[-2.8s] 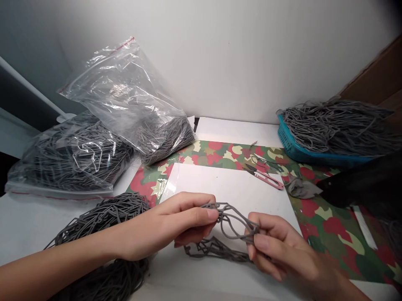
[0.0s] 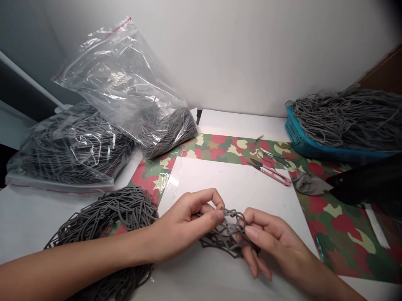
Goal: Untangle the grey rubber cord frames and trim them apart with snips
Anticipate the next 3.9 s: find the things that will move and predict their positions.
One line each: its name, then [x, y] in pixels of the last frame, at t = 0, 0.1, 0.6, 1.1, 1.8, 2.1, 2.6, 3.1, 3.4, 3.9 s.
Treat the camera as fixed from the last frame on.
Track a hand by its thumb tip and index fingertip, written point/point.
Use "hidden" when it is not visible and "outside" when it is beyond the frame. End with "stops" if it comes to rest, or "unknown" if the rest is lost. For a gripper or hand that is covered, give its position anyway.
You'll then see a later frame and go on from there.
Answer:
small bunch of grey rubber cord frames: [226, 233] [225, 232] [218, 221] [221, 235] [228, 232] [227, 211] [223, 236] [224, 249] [229, 244] [237, 240]
left hand: [227, 209]/[219, 219] [225, 207]/[214, 218] [201, 188]/[190, 197] [229, 226]/[236, 186] [233, 213]/[216, 236] [208, 176]/[189, 193] [226, 201]/[239, 226] [237, 299]/[260, 227] [244, 277]/[237, 251] [239, 230]/[212, 255]
right hand: [241, 223]/[242, 242] [241, 226]/[242, 244] [237, 247]/[243, 252] [231, 247]/[236, 255] [237, 231]/[243, 243] [239, 235]/[242, 239] [243, 262]/[244, 265] [230, 269]/[243, 272] [236, 257]/[246, 267] [243, 230]/[251, 269]

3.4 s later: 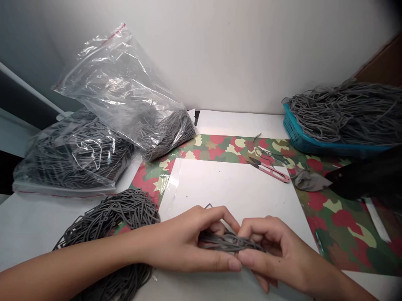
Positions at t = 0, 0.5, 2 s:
small bunch of grey rubber cord frames: [227, 242] [235, 238] [230, 236]
left hand: [242, 274]/[236, 249] [236, 228]/[211, 253] [229, 214]/[212, 235]
right hand: [235, 254]/[245, 263] [241, 227]/[250, 266] [255, 231]/[279, 264]

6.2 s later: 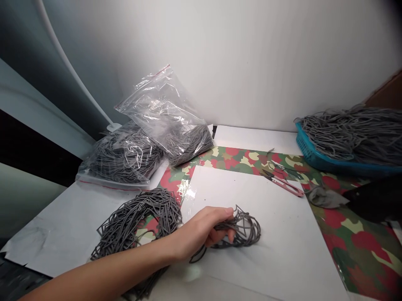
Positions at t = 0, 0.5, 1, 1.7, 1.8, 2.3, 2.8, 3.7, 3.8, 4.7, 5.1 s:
small bunch of grey rubber cord frames: [237, 228] [248, 251] [246, 249] [248, 242] [248, 242] [249, 248] [251, 248] [240, 217] [245, 213] hidden hidden
large bundle of grey rubber cord frames: [138, 230] [138, 230] [138, 230] [138, 230] [138, 230] [138, 230] [138, 230] [138, 230] [138, 230] [132, 253] [140, 245]
left hand: [236, 207]/[230, 241] [257, 264]/[251, 285] [227, 229]/[213, 238] [223, 215]/[209, 224] [223, 213]/[209, 223] [223, 225]/[212, 231] [223, 221]/[211, 227] [205, 187]/[222, 182] [206, 194]/[225, 184] [113, 242]/[121, 232] [118, 225]/[122, 200]

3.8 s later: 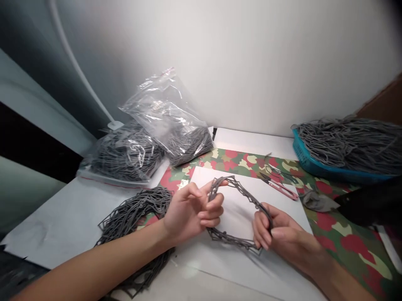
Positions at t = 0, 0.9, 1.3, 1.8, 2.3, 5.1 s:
large bundle of grey rubber cord frames: [135, 230] [128, 251] [135, 244] [123, 249] [143, 235] [224, 224]
grey cloth strip: [319, 201] [319, 201] [319, 201] [319, 201] [319, 201] [300, 166]
left hand: [202, 194]/[221, 185] [109, 240]/[117, 231] [113, 224]/[118, 199] [125, 230]/[142, 189] [154, 257]/[169, 202] [208, 286]/[281, 300]
right hand: [270, 234]/[263, 228] [155, 224]/[152, 226] [147, 222]/[149, 196] [136, 223]/[139, 211] [155, 222]/[141, 219] [336, 173]/[329, 177]

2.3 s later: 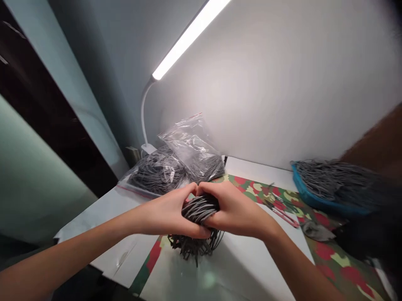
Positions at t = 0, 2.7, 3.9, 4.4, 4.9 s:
large bundle of grey rubber cord frames: [197, 224] [254, 217] [241, 198] [236, 204] [233, 208]
grey cloth strip: [317, 232] [297, 193] [273, 195] [248, 199] [250, 190]
left hand: [208, 236]/[209, 207] [245, 246]/[283, 252] [252, 209]/[256, 199] unknown
right hand: [206, 216]/[202, 211] [315, 198]/[312, 201] [279, 204]/[279, 201] [247, 202]/[245, 203] [252, 190]/[251, 193]

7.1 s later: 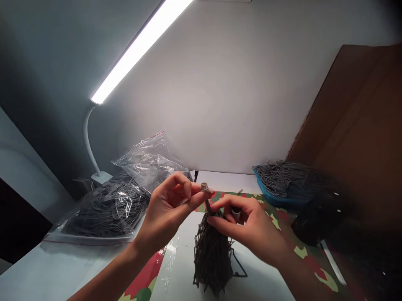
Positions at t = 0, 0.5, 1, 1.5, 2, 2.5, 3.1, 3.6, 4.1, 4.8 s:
large bundle of grey rubber cord frames: [212, 253] [212, 244] [216, 239] [208, 243] [217, 238] [214, 232] [202, 232] [205, 238] [214, 250] [214, 250]
grey cloth strip: [208, 199] [218, 203] [220, 198] [211, 199] [217, 197] [211, 187] [212, 196] [209, 197] [210, 213] [215, 211]
left hand: [208, 194]/[192, 203] [213, 195]/[211, 195] [216, 198]/[218, 183] [213, 190]/[206, 187] [227, 206]/[229, 190] [215, 187]/[220, 186] [213, 188]/[217, 186] [209, 187]/[213, 185] [209, 215]/[216, 167] [207, 212]/[220, 179]
right hand: [209, 219]/[208, 218] [223, 222]/[221, 193] [225, 195]/[225, 195] [215, 198]/[217, 195] [219, 191]/[221, 193] [221, 193]/[225, 187] [212, 208]/[214, 206] [215, 208]/[214, 213] [215, 216]/[215, 221] [217, 212]/[221, 218]

